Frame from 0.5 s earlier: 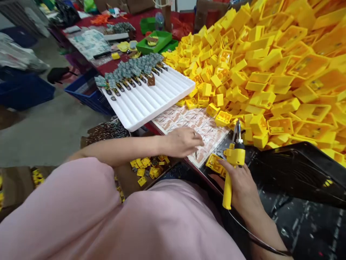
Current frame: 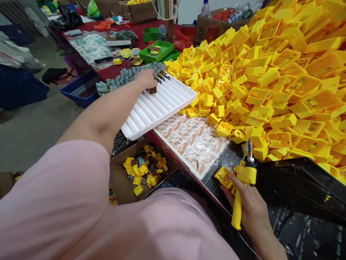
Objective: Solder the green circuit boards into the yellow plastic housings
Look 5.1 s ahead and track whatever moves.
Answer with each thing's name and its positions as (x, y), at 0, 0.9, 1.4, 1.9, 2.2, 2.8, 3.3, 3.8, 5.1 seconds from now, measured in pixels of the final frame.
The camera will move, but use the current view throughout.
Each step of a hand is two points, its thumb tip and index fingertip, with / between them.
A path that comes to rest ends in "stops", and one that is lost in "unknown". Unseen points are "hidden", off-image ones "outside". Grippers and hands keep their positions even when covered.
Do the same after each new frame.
yellow soldering gun: (244, 178) (244, 177) (252, 181) (286, 232) (273, 227) (245, 217) (263, 223) (256, 212) hidden
brown-backed circuit board: (152, 90) (202, 154) (205, 160) hidden hidden hidden hidden hidden hidden
left hand: (163, 76)/(156, 78) (200, 154)/(202, 155) (205, 164)/(203, 164) (208, 168)/(206, 168) (206, 167)/(205, 168) (209, 167)/(205, 168) (208, 167)/(204, 167) (213, 164)/(211, 163) (216, 165)/(213, 164)
right hand: (225, 184)/(228, 174) (217, 190)/(226, 174) (224, 185)/(230, 176) (279, 239)/(307, 227) (261, 232)/(287, 223) (241, 226)/(251, 233) (262, 235)/(266, 240) (251, 218)/(271, 208) unknown

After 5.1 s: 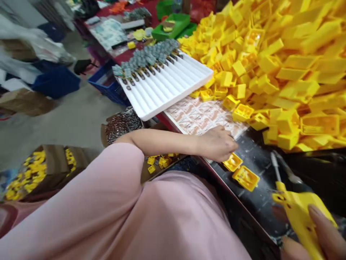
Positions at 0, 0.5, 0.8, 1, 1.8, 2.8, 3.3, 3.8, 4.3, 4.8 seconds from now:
yellow soldering gun: hidden (284, 185) (277, 181) (276, 181) (277, 175) (332, 198) (329, 195) (303, 188) (271, 171) outside
yellow plastic housing: (245, 178) (245, 178) (245, 178) (245, 178) (245, 178) (245, 178) (245, 178) (242, 172) (240, 167) (241, 167)
green circuit board with wires: hidden hidden hidden (122, 71) (182, 79) (252, 171) (251, 173) (250, 175) (233, 154) hidden
left hand: (228, 151)/(224, 150) (154, 65)/(151, 75) (133, 63)/(130, 73) (132, 62)/(125, 69) (188, 72)/(184, 71) (244, 171)/(254, 170) (243, 174)/(260, 169) (281, 174)/(263, 174) (232, 151)/(230, 152) (219, 141)/(217, 140)

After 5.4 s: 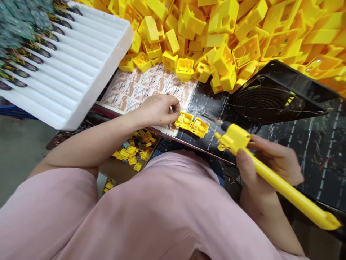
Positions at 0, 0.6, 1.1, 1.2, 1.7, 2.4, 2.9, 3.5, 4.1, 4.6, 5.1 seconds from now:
yellow soldering gun: (239, 144) (208, 142) (220, 141) (223, 141) (235, 142) (233, 155) (243, 153) (234, 153) (229, 153) (254, 152) (263, 154)
left hand: (174, 114)/(174, 115) (174, 115)/(176, 115) (174, 114)/(175, 115) (175, 115)/(175, 114) (173, 108)/(174, 109) (191, 118)/(188, 118) stops
right hand: (232, 149)/(256, 136) (204, 147)/(213, 152) (213, 147)/(223, 151) (215, 147)/(227, 146) (228, 147)/(251, 134) (224, 161)/(237, 162) (232, 159)/(241, 164) (226, 158)/(237, 165) (221, 158)/(234, 164) (244, 158)/(265, 154) (251, 180)/(264, 148)

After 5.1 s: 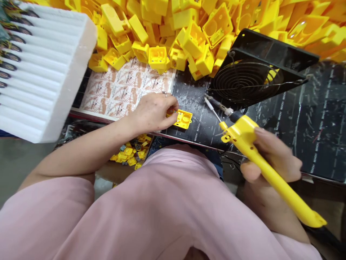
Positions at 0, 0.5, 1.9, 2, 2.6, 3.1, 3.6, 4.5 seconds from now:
yellow soldering gun: (244, 138) (227, 149) (238, 150) (227, 152) (207, 148) (214, 145) (238, 134) (257, 144)
left hand: (174, 112)/(172, 112) (172, 108)/(178, 107) (171, 117)/(170, 121) (172, 117)/(170, 121) (173, 117)/(172, 122) (173, 118)/(171, 121) (174, 119)/(171, 121) (175, 126)/(181, 108)
right hand: (234, 166)/(245, 131) (227, 152)/(229, 138) (232, 158)/(239, 146) (226, 161)/(231, 149) (205, 158)/(214, 162) (212, 155)/(217, 159) (228, 142)/(252, 125) (251, 148)/(281, 137)

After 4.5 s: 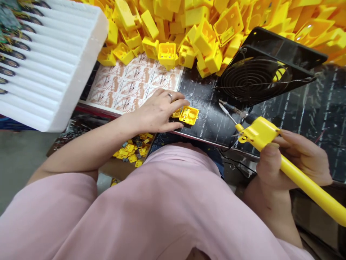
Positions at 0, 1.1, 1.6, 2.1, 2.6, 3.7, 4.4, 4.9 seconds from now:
yellow soldering gun: (263, 139) (255, 133) (254, 131) (257, 117) (213, 108) (217, 105) (206, 105) (199, 105)
yellow plastic housing: (176, 113) (155, 117) hidden hidden hidden hidden hidden hidden
yellow plastic housing: (189, 115) (160, 120) hidden hidden hidden hidden hidden hidden
yellow plastic housing: (167, 54) (167, 54) (175, 54) (169, 95) (166, 105) (187, 119) stops
yellow plastic housing: hidden hidden hidden (197, 124) (195, 120) (198, 120) (189, 120) (186, 119)
left hand: (181, 122)/(187, 104) (158, 126)/(166, 115) (175, 65)/(175, 45) (178, 104)/(180, 89) (165, 113)/(169, 96) (103, 74)/(107, 60) outside outside
right hand: (258, 143)/(288, 131) (253, 137)/(279, 127) (252, 134)/(276, 124) (235, 139)/(275, 109) (195, 125)/(193, 118) (198, 126)/(197, 107) (195, 122)/(190, 103) (186, 121)/(184, 103)

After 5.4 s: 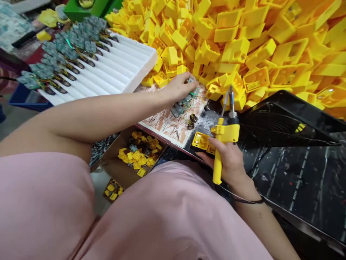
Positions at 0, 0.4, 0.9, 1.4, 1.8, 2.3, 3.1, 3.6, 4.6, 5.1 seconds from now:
yellow soldering gun: (224, 137) (223, 138) (223, 138) (228, 137) (233, 139) (236, 141) (252, 150) (246, 180) (229, 173) (242, 172)
yellow plastic housing: (212, 148) (214, 151) (214, 151) (217, 149) (220, 152) (223, 155) stops
left hand: (193, 84)/(194, 86) (167, 109)/(167, 108) (174, 111)/(171, 111) (187, 64)/(188, 68) (192, 126)/(193, 123) (191, 136)/(187, 127) (192, 137)/(191, 139) (193, 139)/(192, 142) (193, 139)/(191, 140) (193, 139)/(189, 140)
right hand: (201, 150)/(205, 136) (204, 151)/(206, 139) (204, 152)/(206, 140) (206, 150)/(213, 135) (207, 152)/(215, 138) (207, 160)/(218, 142) (215, 156)/(221, 149) (244, 186)/(260, 170) (230, 182)/(235, 187) (248, 190)/(246, 188)

